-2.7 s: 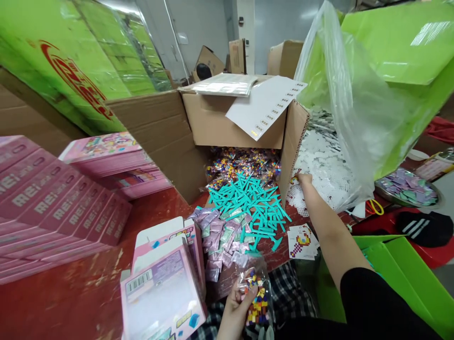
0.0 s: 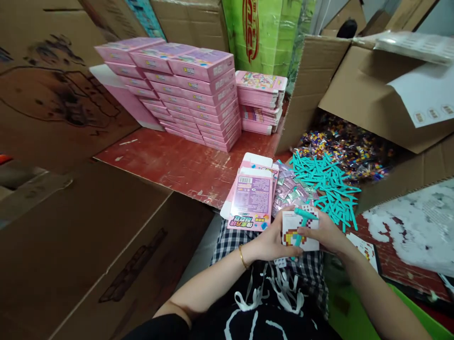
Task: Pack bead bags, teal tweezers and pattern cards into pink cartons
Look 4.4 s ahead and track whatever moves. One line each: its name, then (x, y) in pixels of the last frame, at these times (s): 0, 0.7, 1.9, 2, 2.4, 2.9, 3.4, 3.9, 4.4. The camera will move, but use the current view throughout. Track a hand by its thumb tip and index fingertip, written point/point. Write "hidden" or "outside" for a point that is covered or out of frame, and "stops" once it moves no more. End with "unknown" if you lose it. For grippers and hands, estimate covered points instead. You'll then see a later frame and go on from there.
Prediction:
pink carton: (251, 198) (251, 211) (285, 273) (284, 279) (285, 277) (286, 276) (180, 177) (175, 178) (175, 178)
pink carton: (258, 164) (258, 164) (258, 164) (258, 164) (258, 164) (258, 164) (258, 164) (256, 191) (269, 256)
pattern card: (300, 230) (247, 175) hidden hidden hidden hidden hidden hidden hidden
teal tweezers: (303, 222) (248, 170) hidden hidden hidden hidden hidden hidden hidden
left hand: (305, 254)/(299, 210) (251, 209)/(227, 184) (275, 256)/(269, 229) (280, 254)/(276, 245) (283, 244)/(280, 236) (295, 262)/(279, 228) (163, 183)/(157, 177) (247, 211)/(236, 190) (256, 263)/(270, 263)
right hand: (297, 232)/(295, 211) (245, 176)/(243, 168) (308, 259)/(313, 243) (303, 261)/(303, 259) (306, 251)/(304, 247) (307, 263)/(307, 255) (277, 195)/(275, 194) (252, 175)/(261, 171) (285, 229)/(281, 224)

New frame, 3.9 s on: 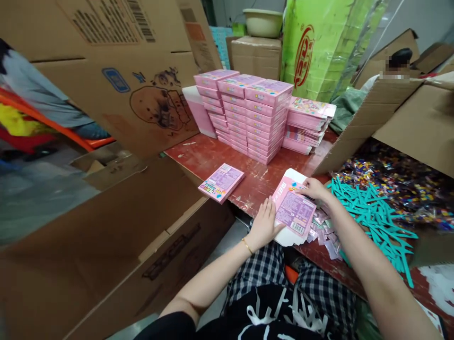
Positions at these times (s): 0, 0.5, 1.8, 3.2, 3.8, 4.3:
pink carton: (293, 208) (325, 287) (331, 302) (323, 284) (304, 244) (294, 215)
left hand: (286, 227)/(278, 203) (315, 285)/(324, 291) (339, 276)/(335, 260) (329, 302)/(321, 254) (325, 239)/(309, 217) (335, 236)/(333, 204)
right hand: (293, 191)/(302, 189) (349, 257)/(347, 251) (363, 274)/(358, 270) (348, 218)/(347, 224) (356, 218)/(345, 214) (395, 212)/(389, 216)

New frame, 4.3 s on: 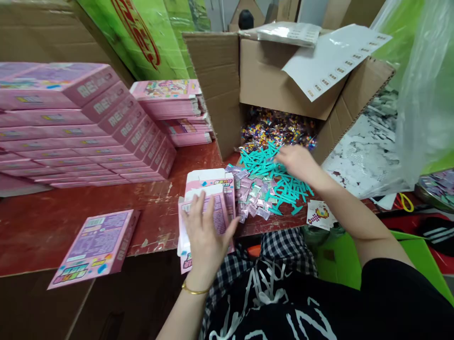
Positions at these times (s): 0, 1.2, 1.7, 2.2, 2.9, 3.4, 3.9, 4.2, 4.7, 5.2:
pink carton: (203, 225) (206, 227) (206, 227) (206, 227) (206, 227) (206, 227) (206, 227) (206, 227) (206, 233) (209, 237)
bag of colourful beads: hidden (274, 240) (269, 239) (265, 235) (271, 257) (268, 252) (271, 255) hidden hidden hidden
pattern card: hidden (325, 190) (321, 167) (306, 187) (269, 235) (266, 229) (270, 233) (256, 236) (199, 188) (190, 206)
teal tweezers: hidden hidden hidden hidden hidden (295, 197) (272, 219) (258, 223) (202, 179) (199, 202)
left hand: (240, 219)/(217, 196) (281, 239)/(275, 227) (279, 240)/(269, 224) (272, 234)/(263, 220) (276, 233)/(271, 230) (269, 226)/(268, 222) (270, 231)/(267, 222) (262, 240)/(253, 225) (206, 240)/(171, 228) (211, 237)/(176, 222)
right hand: (274, 165)/(275, 169) (331, 186)/(330, 182) (320, 165)/(334, 163) unknown

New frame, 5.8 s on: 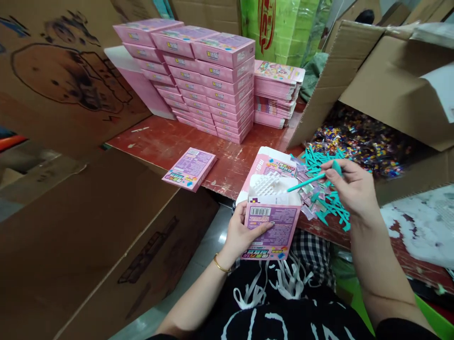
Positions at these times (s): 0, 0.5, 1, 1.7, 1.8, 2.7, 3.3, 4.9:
pink carton: (270, 228) (296, 269) (293, 263) (290, 264) (291, 264) (293, 267) (295, 265) (314, 277)
white plastic pegboard: (268, 188) (292, 217) hidden hidden hidden hidden hidden hidden
teal tweezers: (314, 178) (327, 232) hidden hidden hidden hidden hidden hidden
left hand: (272, 225)/(257, 208) (297, 255)/(283, 234) (291, 248)/(279, 233) (292, 229)/(282, 220) (291, 225)/(287, 222) (304, 242)/(291, 232) (307, 247)/(305, 237) (310, 288)/(318, 285)
right hand: (315, 177)/(311, 173) (313, 235)/(300, 229) (313, 224)/(306, 222) (311, 232)/(310, 226) (312, 231)/(307, 227) (318, 243)/(311, 231) (313, 233)/(307, 226) (318, 315)/(320, 289)

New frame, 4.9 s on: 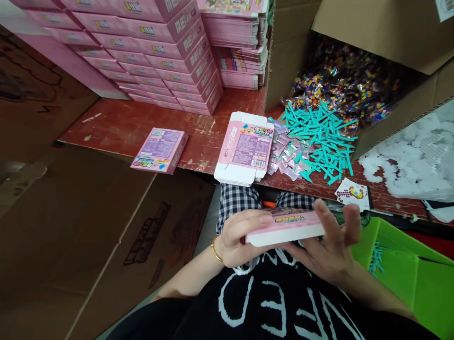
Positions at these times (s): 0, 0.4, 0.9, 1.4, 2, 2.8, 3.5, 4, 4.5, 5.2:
pink carton: (287, 229) (289, 224) (268, 226) (265, 225) (271, 226) (177, 174) (149, 141) (150, 141) (149, 141) (145, 142)
pink carton: (245, 147) (245, 147) (245, 147) (245, 147) (245, 147) (245, 147) (245, 147) (245, 147) (239, 151) (231, 160)
left hand: (276, 238)/(275, 234) (277, 239)/(271, 236) (272, 198)/(269, 184) (246, 193)/(240, 186) (261, 185)/(260, 179) (157, 179)/(160, 166) (169, 155)/(129, 132) (164, 153)/(137, 135) (165, 154)/(136, 135) (246, 184)/(229, 154)
right hand: (291, 259)/(291, 238) (293, 242)/(294, 221) (285, 193)/(281, 196) (284, 188)/(288, 176) (281, 191)/(275, 188) (273, 181)/(269, 170) (248, 152)/(248, 152) (243, 144)/(246, 125) (242, 145)/(249, 128) (233, 138)/(244, 122)

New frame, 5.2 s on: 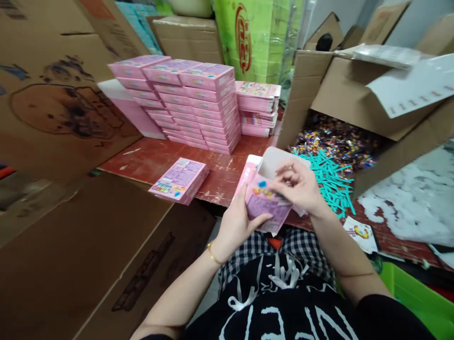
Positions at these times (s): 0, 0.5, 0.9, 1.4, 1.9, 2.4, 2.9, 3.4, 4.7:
pink carton: (270, 196) (291, 224) (297, 230) (304, 238) (301, 243) (302, 248) (313, 232) (302, 237) (288, 235)
left hand: (270, 216)/(255, 191) (281, 225)/(277, 223) unknown

